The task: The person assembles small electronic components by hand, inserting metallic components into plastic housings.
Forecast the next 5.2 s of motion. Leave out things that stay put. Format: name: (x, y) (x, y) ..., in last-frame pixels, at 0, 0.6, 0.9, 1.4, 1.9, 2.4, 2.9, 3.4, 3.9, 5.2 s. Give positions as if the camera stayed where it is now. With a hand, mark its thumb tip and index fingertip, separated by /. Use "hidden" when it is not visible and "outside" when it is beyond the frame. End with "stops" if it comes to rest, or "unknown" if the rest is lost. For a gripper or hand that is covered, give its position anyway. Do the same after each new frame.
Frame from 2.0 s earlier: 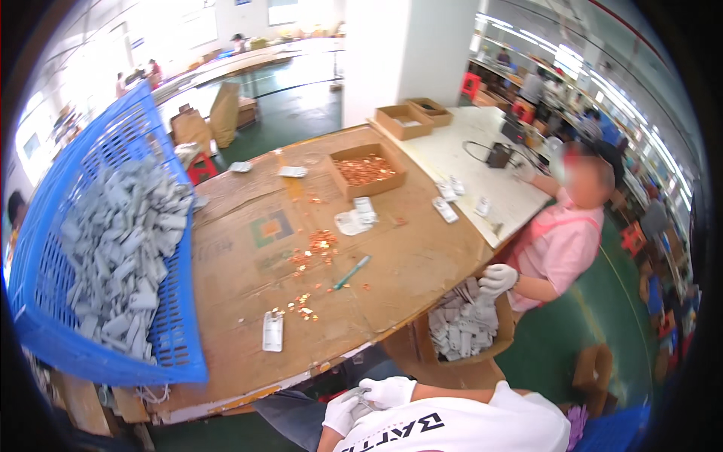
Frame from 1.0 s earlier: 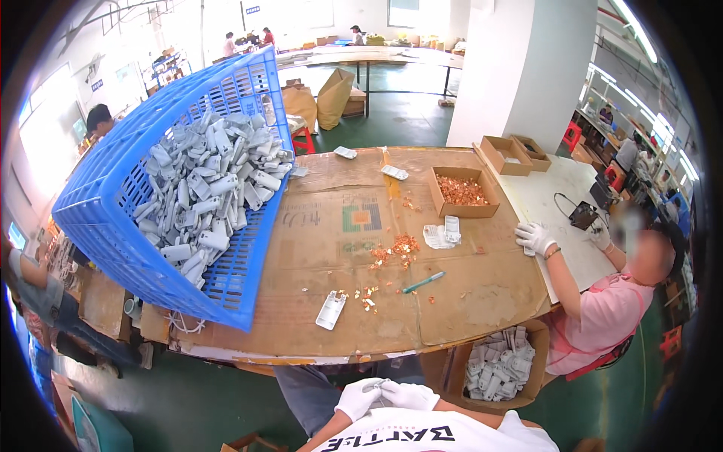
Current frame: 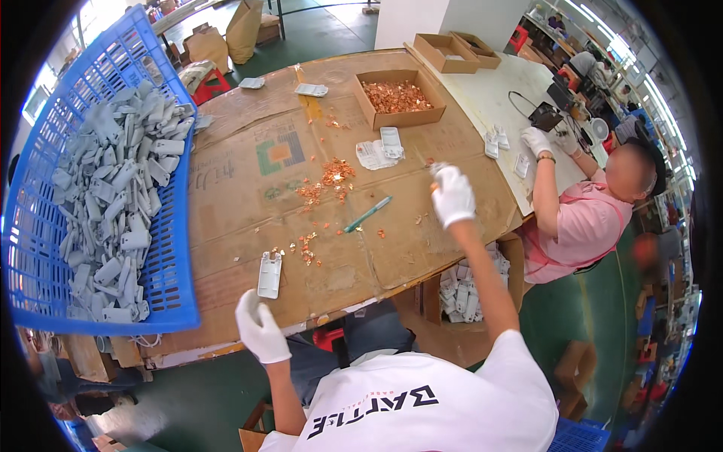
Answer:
grey plastic housing: (437, 171) (467, 150) stops
grey plastic housing: (391, 141) (395, 145) (342, 213) (296, 294) (283, 305) (286, 289) (288, 304) (303, 311) (344, 345) (341, 356)
left hand: (262, 308)/(250, 294) (244, 314)/(233, 302) (270, 288)/(251, 268) (297, 296)/(294, 280) (285, 308)/(278, 293) (291, 294)/(278, 281) (298, 296)/(287, 296) (309, 312)/(296, 307) (347, 347)/(336, 340) (337, 353)/(340, 345)
right hand: (434, 187)/(439, 179) (393, 167)/(399, 161) (371, 212)/(363, 206) (342, 163)/(331, 162) (331, 164)/(330, 162) (316, 186)/(310, 181) (300, 303)/(293, 297) (306, 303)/(300, 290) (341, 344)/(340, 334) (357, 362)/(343, 357)

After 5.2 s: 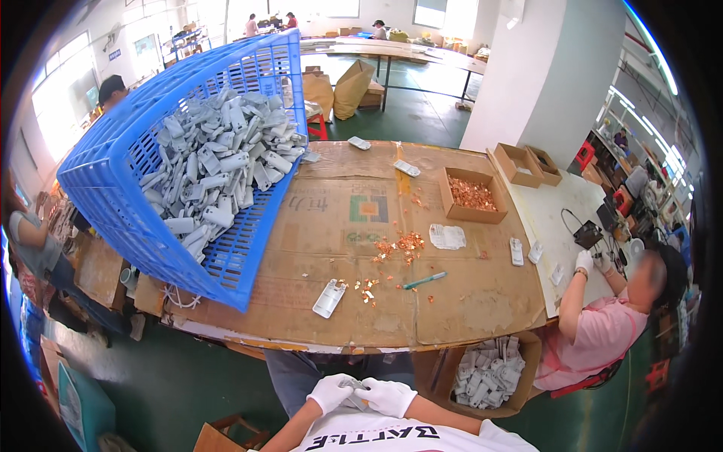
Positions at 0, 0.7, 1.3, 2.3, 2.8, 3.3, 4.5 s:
grey plastic housing: (355, 391) (359, 396) (360, 393) (350, 375) (350, 342) (354, 344) (421, 302)
left hand: (351, 389)/(355, 384) (359, 396)/(362, 390) (356, 387)/(362, 381) (346, 370)/(351, 358) (352, 348)/(350, 330) (358, 349)/(357, 329) (394, 328)/(390, 299)
right hand: (366, 402)/(356, 393) (365, 406)/(368, 400) (368, 397)/(366, 390) (360, 379)/(355, 373) (360, 351)/(351, 337) (363, 353)/(354, 341) (423, 311)/(421, 284)

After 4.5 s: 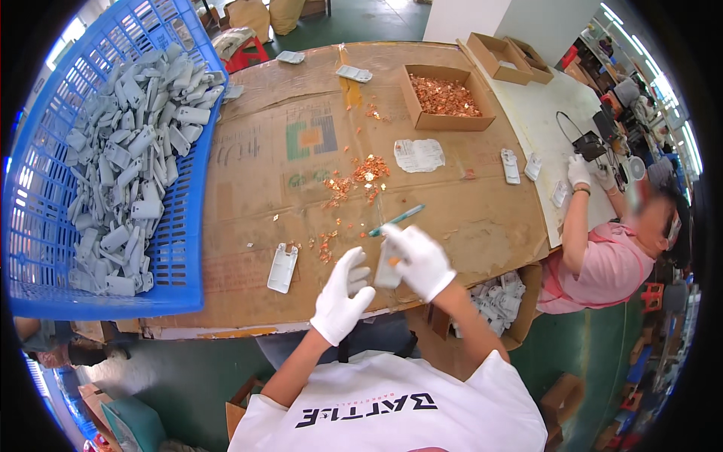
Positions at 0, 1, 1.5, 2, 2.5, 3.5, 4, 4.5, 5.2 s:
grey plastic housing: (390, 262) (493, 179) stops
grey plastic housing: hidden hidden hidden hidden hidden (230, 267) (264, 279) (270, 278) (265, 285)
bunch of grey plastic housings: hidden hidden (161, 180) (214, 176) (223, 175) stops
left hand: (365, 290)/(354, 251) (258, 294)/(258, 286) (256, 296)/(256, 288) (255, 296)/(254, 288) (256, 298)/(256, 290) (240, 300)/(214, 281) (272, 287)/(267, 270) (277, 284)/(261, 261) (275, 290)/(263, 278)
right hand: (399, 257)/(390, 225) (147, 219)/(123, 190) (145, 215)/(137, 204) (198, 228)/(193, 210) (139, 244)/(140, 230) (244, 251)/(241, 241) (368, 157)/(366, 152) (362, 155)/(361, 151) (273, 283)/(261, 280)

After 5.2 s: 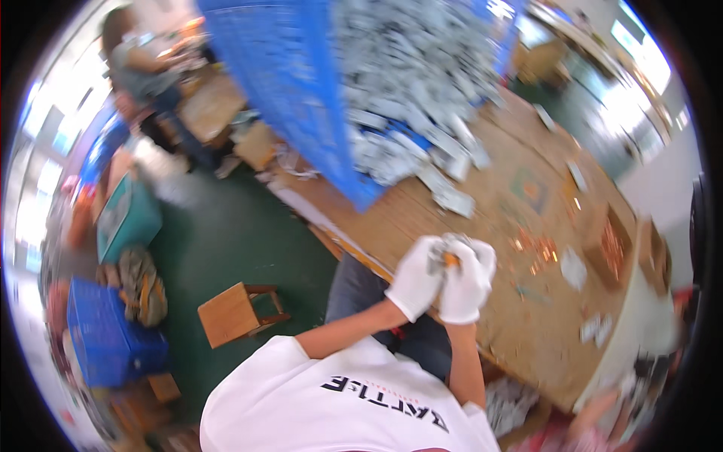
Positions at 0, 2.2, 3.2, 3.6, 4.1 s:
grey plastic housing: (443, 253) (420, 343) (460, 324) (583, 312) (600, 327)
left hand: (440, 262)/(443, 246) (415, 350)/(413, 338) (459, 325)/(465, 311) (449, 250)/(458, 231) (443, 201)/(434, 179)
right hand: (453, 258)/(453, 249) (417, 336)/(415, 332) (444, 338)/(484, 313) (572, 316)/(591, 309) (544, 282)/(544, 273)

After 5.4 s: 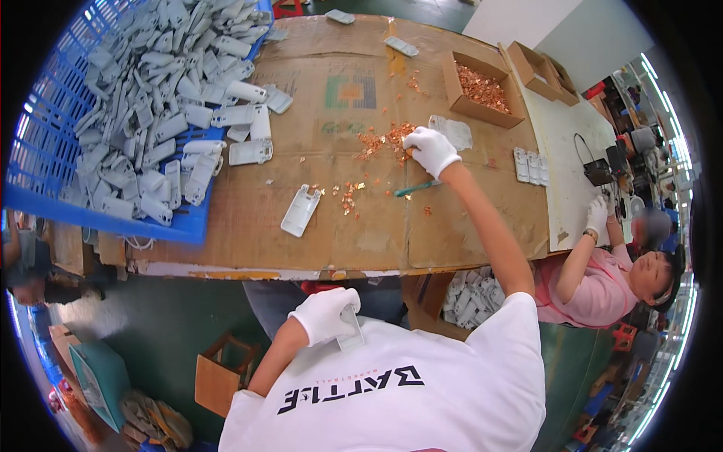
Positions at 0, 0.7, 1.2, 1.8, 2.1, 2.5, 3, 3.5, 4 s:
grey plastic housing: (350, 328) (346, 316) (354, 321) (359, 322) (356, 320) (358, 320) (356, 319) (511, 160) (531, 166)
grey plastic housing: (200, 177) (200, 177) (200, 177) (200, 177) (200, 177) (200, 177) (200, 177) (199, 164) (217, 176)
left hand: (352, 330)/(353, 309) (349, 316)/(342, 296) (349, 326)/(347, 312) (353, 328)/(346, 316) (352, 328)/(342, 317) (353, 325)/(349, 317) (351, 310)/(348, 306) (223, 173)/(198, 157) (226, 189)/(206, 162)
right hand: (413, 149)/(407, 148) (361, 314)/(355, 308) (356, 318)/(355, 302) (362, 319)/(352, 310) (361, 318)/(353, 307) (363, 322)/(362, 316) (365, 320)/(360, 305) (501, 170)/(524, 155) (375, 185)/(367, 177)

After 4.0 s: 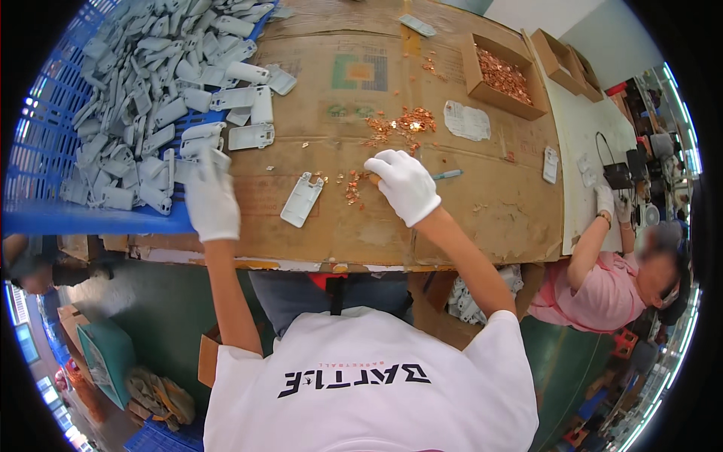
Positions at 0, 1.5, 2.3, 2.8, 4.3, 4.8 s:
grey plastic housing: (215, 165) (355, 291) (368, 321) (362, 296) (535, 170) (535, 170)
grey plastic housing: hidden (187, 169) (187, 169) (187, 169) (261, 188) (315, 272)
left hand: (224, 178)/(203, 151) (347, 300)/(345, 282) (353, 325)/(353, 314) (350, 291)/(347, 282) (251, 193)/(243, 175) (305, 258)/(309, 243)
right hand: (382, 177)/(373, 168) (361, 288)/(356, 275) (369, 329)/(359, 310) (354, 322)/(372, 269) (419, 137)/(410, 137) (430, 139)/(427, 134)

